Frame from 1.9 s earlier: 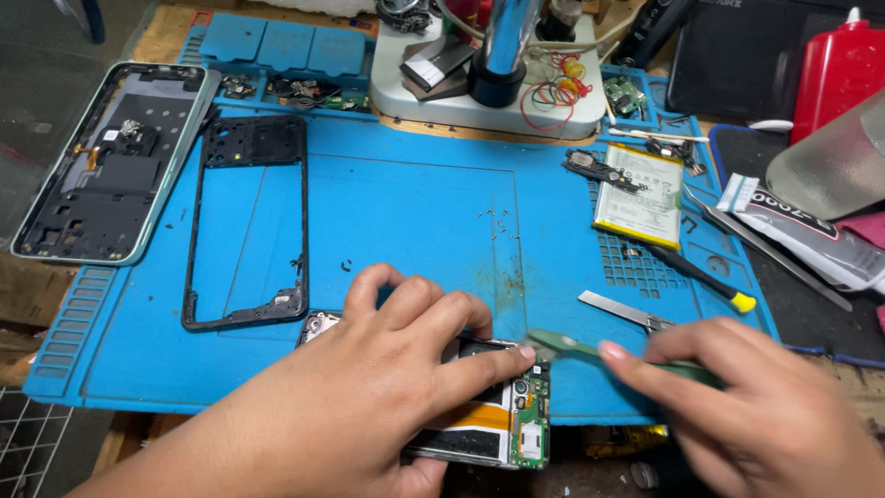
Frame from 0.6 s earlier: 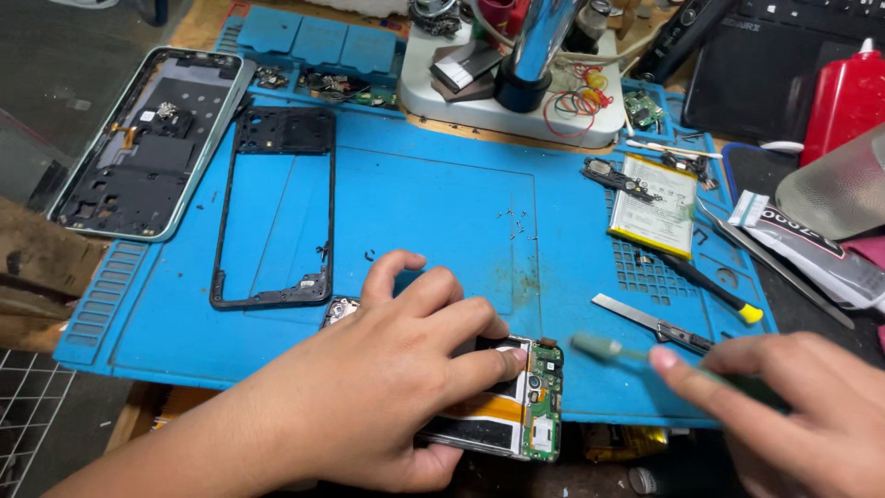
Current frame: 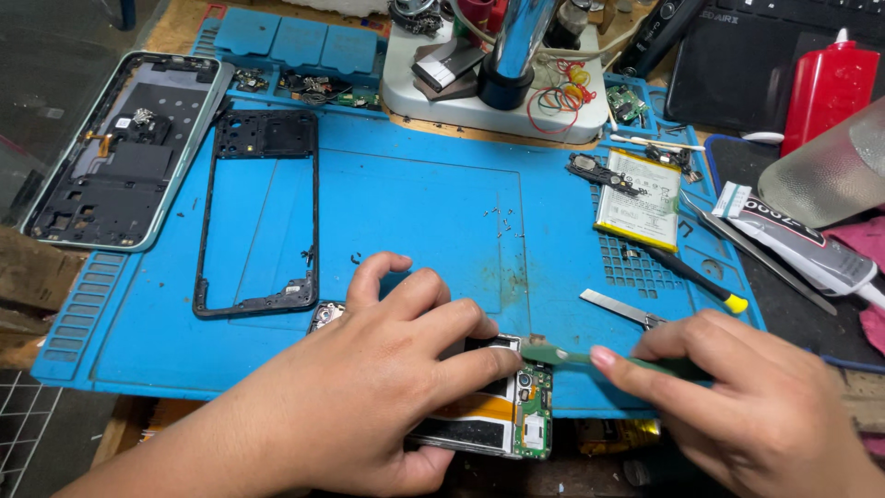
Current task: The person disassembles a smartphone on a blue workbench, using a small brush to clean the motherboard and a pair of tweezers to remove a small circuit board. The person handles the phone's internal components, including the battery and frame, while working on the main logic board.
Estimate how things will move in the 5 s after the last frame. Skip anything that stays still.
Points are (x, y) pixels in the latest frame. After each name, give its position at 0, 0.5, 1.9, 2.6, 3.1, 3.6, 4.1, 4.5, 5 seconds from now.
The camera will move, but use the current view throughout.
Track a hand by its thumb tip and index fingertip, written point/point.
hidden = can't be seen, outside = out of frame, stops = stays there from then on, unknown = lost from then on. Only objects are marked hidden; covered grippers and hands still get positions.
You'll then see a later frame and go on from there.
green toothbrush: (647, 367) (729, 288) (706, 301) stops
metal utility knife: (653, 322) (653, 322) hidden hidden hidden (761, 376) (756, 369) (762, 381) (765, 378)
left hand: (441, 458)/(512, 358) (447, 464)/(519, 370) (467, 467)/(512, 351) stops
right hand: (666, 406)/(608, 360) (721, 320)/(694, 277) (613, 379)/(582, 351) (615, 394)/(573, 357) (612, 404)/(569, 355) (598, 384)/(564, 349) (576, 384)/(561, 348) (599, 386)/(563, 349) (593, 384)/(561, 349)

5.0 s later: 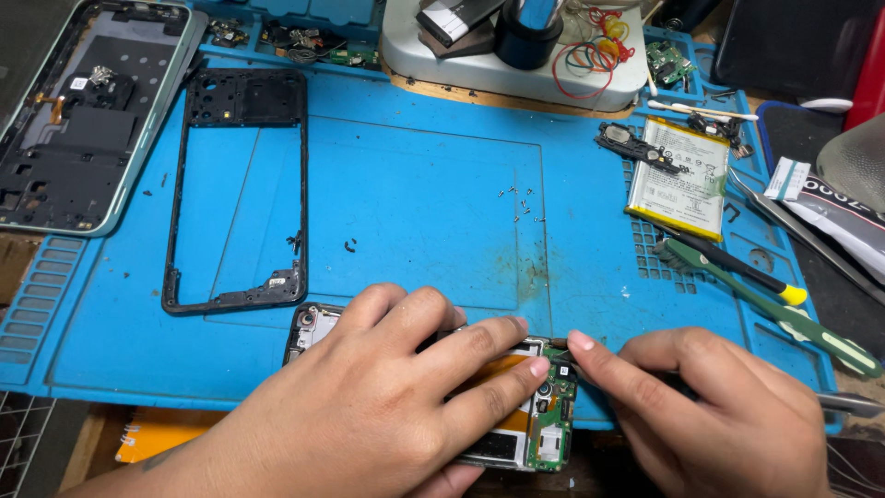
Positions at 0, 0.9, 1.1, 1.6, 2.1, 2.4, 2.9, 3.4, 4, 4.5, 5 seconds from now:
metal utility knife: (834, 403) (835, 392) (835, 400) (839, 417) (842, 410) (844, 406) (848, 399) (844, 395) (842, 390) (844, 393) (863, 388)
left hand: (475, 478)/(533, 361) (475, 475)/(533, 363) (472, 476)/(531, 360) (470, 478)/(532, 363) (471, 479)/(531, 362) (469, 476)/(527, 364) (481, 422)/(529, 364) (487, 428)/(533, 367) (490, 427)/(535, 365) (480, 422)/(530, 362) (479, 423)/(530, 362)
right hand: (614, 386)/(580, 349) (624, 385)/(597, 349) (638, 397)/(590, 351) (655, 421)/(598, 360) (655, 418)/(596, 362) (659, 413)/(607, 362) (637, 393)/(609, 356) (647, 395)/(601, 358) (646, 405)/(600, 358) (647, 409)/(597, 358) (658, 412)/(606, 357)

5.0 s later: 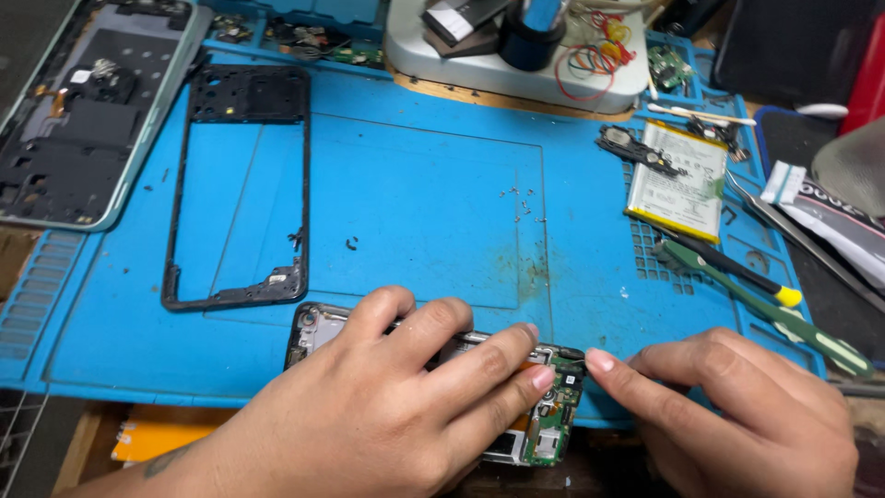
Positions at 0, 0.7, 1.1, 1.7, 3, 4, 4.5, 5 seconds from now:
green toothbrush: (762, 306) (762, 306) (762, 306) (762, 306) (762, 306) (770, 325) (765, 332) (793, 362)
metal utility knife: (864, 390) outside (742, 360) stops
clear plastic bottle: (855, 169) (855, 169) outside (805, 215) outside outside stops
left hand: (483, 422)/(534, 362) (475, 469)/(537, 370) (467, 473)/(533, 366) (472, 474)/(522, 367) (463, 475)/(513, 366) (464, 478)/(517, 364) (471, 484)/(515, 372) (463, 487)/(512, 371)
right hand: (658, 413)/(609, 358) (692, 385)/(650, 321) outside (748, 284)/(772, 207) outside (751, 305)/(746, 265) (767, 301)/(763, 268) (820, 385)/(758, 325)

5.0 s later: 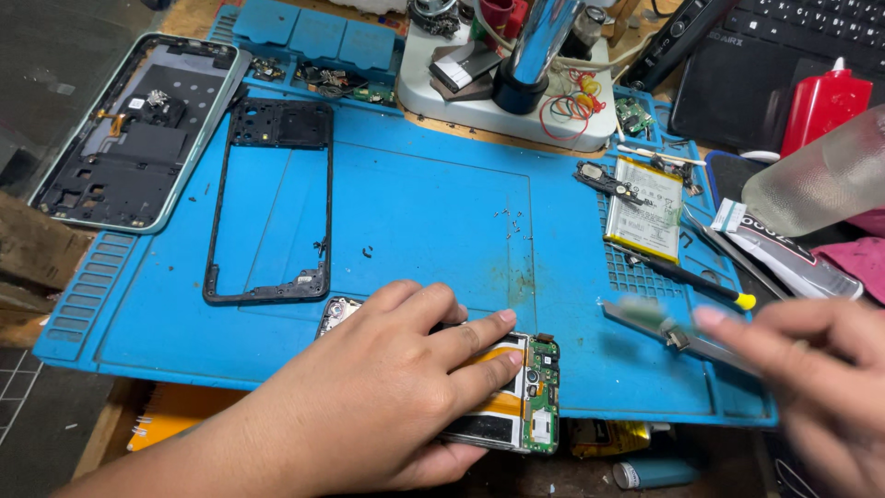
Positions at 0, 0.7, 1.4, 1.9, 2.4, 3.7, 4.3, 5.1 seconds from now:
green toothbrush: (740, 346) (660, 373) (637, 360) (722, 357) (656, 365) (702, 366) (706, 338) (684, 346)
left hand: (466, 458)/(510, 355) (475, 462)/(516, 355) (474, 462)/(520, 363) (487, 456)/(506, 356) (478, 464)/(504, 373) (467, 467)/(506, 375) (467, 465)/(514, 367) (466, 462)/(512, 366)
right hand: (771, 379)/(717, 327) (687, 415)/(600, 359) (669, 404)/(592, 352) (735, 379)/(675, 331) (669, 397)/(599, 350) (715, 392)/(635, 352) (693, 375)/(637, 327) (697, 416)/(630, 353)

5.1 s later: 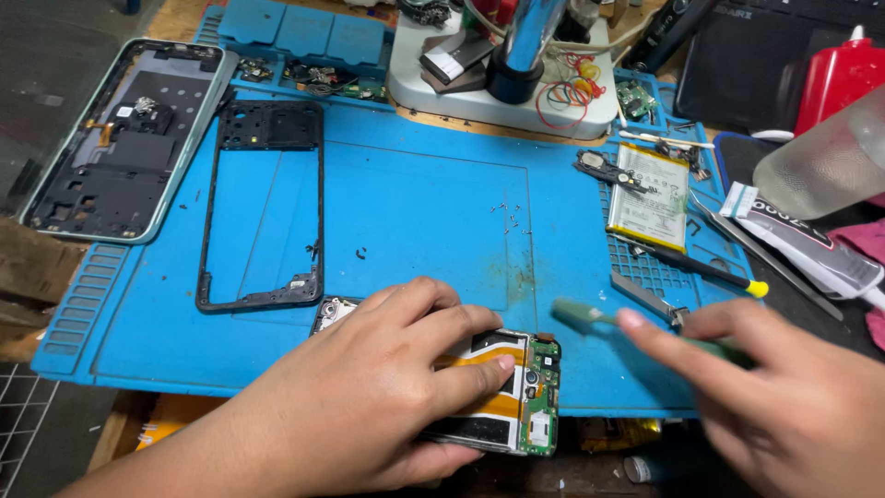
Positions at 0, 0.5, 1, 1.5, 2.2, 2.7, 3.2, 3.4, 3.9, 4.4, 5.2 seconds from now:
green toothbrush: (683, 340) (712, 382) (652, 411) (657, 394) (666, 393) (669, 364) (653, 372) (652, 368) (641, 363) (709, 357) (711, 366)
right hand: (708, 409)/(635, 346) (742, 435)/(687, 388) (704, 443)/(619, 404) (693, 426)/(607, 392) (697, 432)/(610, 400) (704, 415)/(626, 375) (694, 423)/(611, 374) (694, 419)/(614, 372) (697, 429)/(622, 368) (714, 429)/(648, 358) (742, 399)/(669, 361)

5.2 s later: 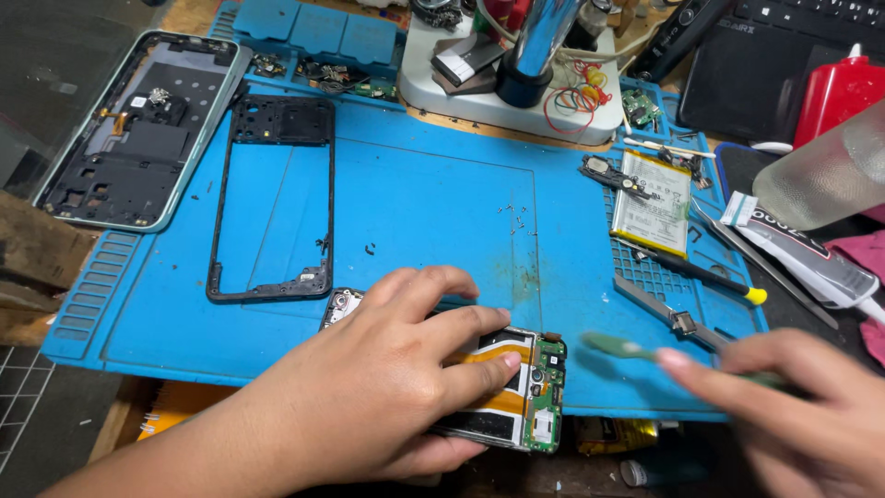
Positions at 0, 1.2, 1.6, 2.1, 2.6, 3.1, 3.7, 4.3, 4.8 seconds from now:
green toothbrush: (712, 368) (667, 346) (711, 354) (671, 354) (649, 343) (648, 342) (731, 339) (646, 345) (790, 292)
left hand: (468, 451)/(511, 359) (473, 453)/(519, 359) (464, 461)/(518, 363) (472, 458)/(522, 375) (474, 454)/(511, 370) (469, 455)/(521, 372) (471, 456)/(515, 375) (470, 456)/(522, 366) (482, 444)/(524, 348)
right hand: (741, 401)/(671, 362) (700, 400)/(630, 340) (727, 384)/(666, 339) (651, 381)/(602, 348) (643, 375)/(595, 343) (641, 369)/(600, 340) (752, 388)/(696, 337) (646, 378)/(596, 340) (776, 318)/(746, 274)

